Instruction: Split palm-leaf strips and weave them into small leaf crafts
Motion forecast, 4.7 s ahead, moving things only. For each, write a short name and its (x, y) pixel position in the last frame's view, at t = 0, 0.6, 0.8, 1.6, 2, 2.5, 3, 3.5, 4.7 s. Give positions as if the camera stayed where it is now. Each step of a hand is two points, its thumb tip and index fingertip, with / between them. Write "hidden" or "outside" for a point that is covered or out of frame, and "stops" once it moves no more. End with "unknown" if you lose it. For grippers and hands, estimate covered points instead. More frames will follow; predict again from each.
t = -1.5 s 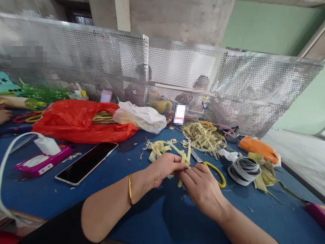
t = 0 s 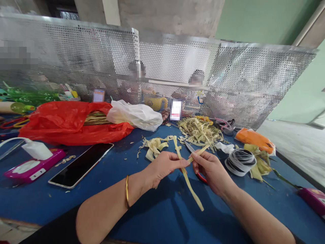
pale yellow woven palm-leaf strips: (185, 165) (186, 172) (187, 178) (183, 163) (183, 162) (184, 165) (185, 166) (181, 160) (179, 145)
left hand: (191, 161)/(186, 169) (195, 171)/(188, 182) (194, 176)/(190, 186) (189, 156)/(187, 166) (190, 155)/(187, 167) (191, 162)/(189, 169) (190, 167)/(186, 173) (187, 157)/(185, 162) (184, 147)/(184, 150)
right hand: (192, 153)/(192, 160) (187, 161)/(189, 170) (189, 157)/(193, 165) (188, 159)/(189, 162) (190, 158)/(189, 160) (194, 156)/(192, 159) (197, 154)/(194, 158) (206, 147)/(197, 142) (181, 164)/(172, 158)

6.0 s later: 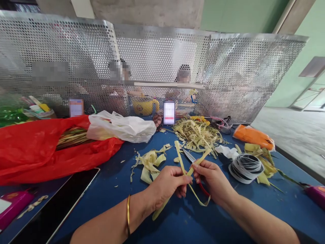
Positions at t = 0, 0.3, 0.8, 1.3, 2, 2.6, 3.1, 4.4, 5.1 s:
pale yellow woven palm-leaf strips: (187, 176) (182, 170) (178, 166) (183, 168) (185, 167) (181, 167) (184, 170) (192, 197) (182, 174)
left hand: (194, 177)/(190, 185) (188, 167)/(186, 173) (183, 163)/(183, 167) (183, 161)/(185, 166) (180, 162)/(185, 167) (184, 163)/(185, 161) (188, 168)/(190, 171) (199, 197)/(194, 211) (187, 170)/(192, 170)
right hand: (190, 164)/(194, 171) (189, 162)/(186, 168) (188, 173)/(190, 179) (189, 182)/(182, 180) (197, 180)/(186, 175) (194, 175)/(186, 171) (187, 172)/(184, 179) (185, 179)/(188, 184) (188, 184)/(183, 183)

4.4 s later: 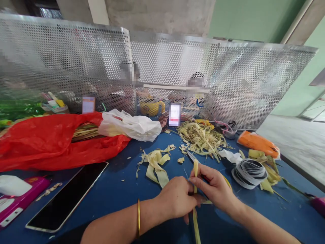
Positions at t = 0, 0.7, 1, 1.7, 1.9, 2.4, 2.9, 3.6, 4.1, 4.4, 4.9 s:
pale yellow woven palm-leaf strips: (196, 195) (186, 173) (187, 170) (192, 172) (191, 172) (181, 164) (191, 172) (188, 168) (191, 171) (190, 172) (191, 174)
left hand: (202, 196)/(197, 209) (192, 169)/(196, 170) (186, 168)/(193, 167) (195, 173)/(197, 170) (193, 171)/(196, 169) (184, 165)/(182, 161) (194, 177)/(196, 179) (188, 169)/(185, 166) (191, 172)/(188, 170) (190, 174)/(190, 173) (193, 180)/(193, 179)
right hand: (189, 177)/(192, 183) (193, 182)/(187, 182) (192, 181)/(188, 179) (196, 174)/(194, 177) (192, 166)/(194, 172) (193, 181)/(182, 180) (197, 167)/(198, 175) (195, 173)/(194, 171) (194, 167)/(198, 174) (192, 171)/(197, 177) (190, 170)/(191, 168)

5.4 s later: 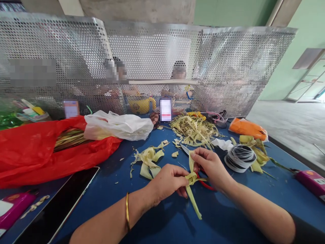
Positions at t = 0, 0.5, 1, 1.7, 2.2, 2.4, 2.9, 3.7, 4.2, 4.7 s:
pale yellow woven palm-leaf strips: (190, 179) (184, 171) (178, 165) (181, 163) (178, 159) (177, 156) (175, 157) (184, 178) (190, 184) (176, 162)
left hand: (194, 182)/(194, 186) (190, 172)/(184, 179) (187, 167)/(181, 174) (190, 164)/(185, 169) (181, 158)/(182, 161) (179, 155)/(179, 158) (179, 155)/(179, 157) (191, 174)/(186, 186) (196, 190)/(184, 198) (180, 148)/(183, 165)
right hand: (190, 152)/(195, 160) (190, 154)/(188, 153) (190, 157)/(185, 159) (182, 182)/(177, 182) (183, 187)/(175, 178) (185, 165)/(186, 163) (184, 165)/(187, 180) (190, 157)/(187, 152) (185, 164)/(187, 172) (198, 145)/(187, 151)

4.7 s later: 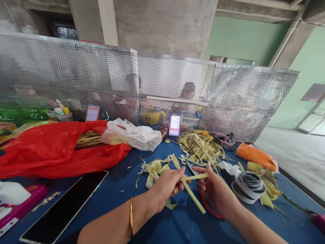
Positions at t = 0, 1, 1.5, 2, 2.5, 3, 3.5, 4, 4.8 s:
pale yellow woven palm-leaf strips: (183, 179) (187, 178) (188, 183) (190, 168) (186, 177) (189, 184) (192, 196) (182, 174) (182, 177)
left hand: (189, 165)/(190, 183) (194, 181)/(191, 182) (194, 184)/(189, 178) (178, 181)/(191, 167) (190, 177)/(187, 178) (193, 177)/(194, 183) (201, 193)/(198, 200) (186, 170)/(187, 173) (188, 173)/(186, 176)
right hand: (206, 165)/(194, 169) (187, 203)/(179, 198) (188, 210)/(183, 216) (207, 188)/(202, 192) (191, 205)/(187, 209) (197, 173)/(195, 179) (195, 175)/(197, 186) (191, 177)/(191, 182) (191, 188)/(190, 181)

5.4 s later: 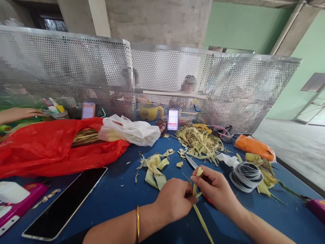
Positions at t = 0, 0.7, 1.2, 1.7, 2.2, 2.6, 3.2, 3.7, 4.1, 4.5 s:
pale yellow woven palm-leaf strips: (195, 193) (186, 175) (185, 175) (189, 175) (180, 166) (184, 171) (189, 180) (186, 171) (186, 176) (186, 179)
left hand: (196, 197)/(191, 207) (185, 176)/(187, 178) (193, 175)/(191, 176) (191, 175)/(194, 172) (183, 166)/(181, 162) (189, 177)/(186, 171) (197, 185)/(194, 180) (189, 172)/(181, 168) (189, 179)/(183, 173) (191, 179)/(183, 175)
right hand: (191, 175)/(193, 182) (192, 184)/(188, 185) (185, 196)/(175, 191) (191, 171)/(194, 177) (194, 173)/(189, 161) (198, 177)/(187, 175) (192, 171)/(192, 180) (195, 171)/(191, 173) (189, 174)/(192, 179) (190, 178)/(192, 182)

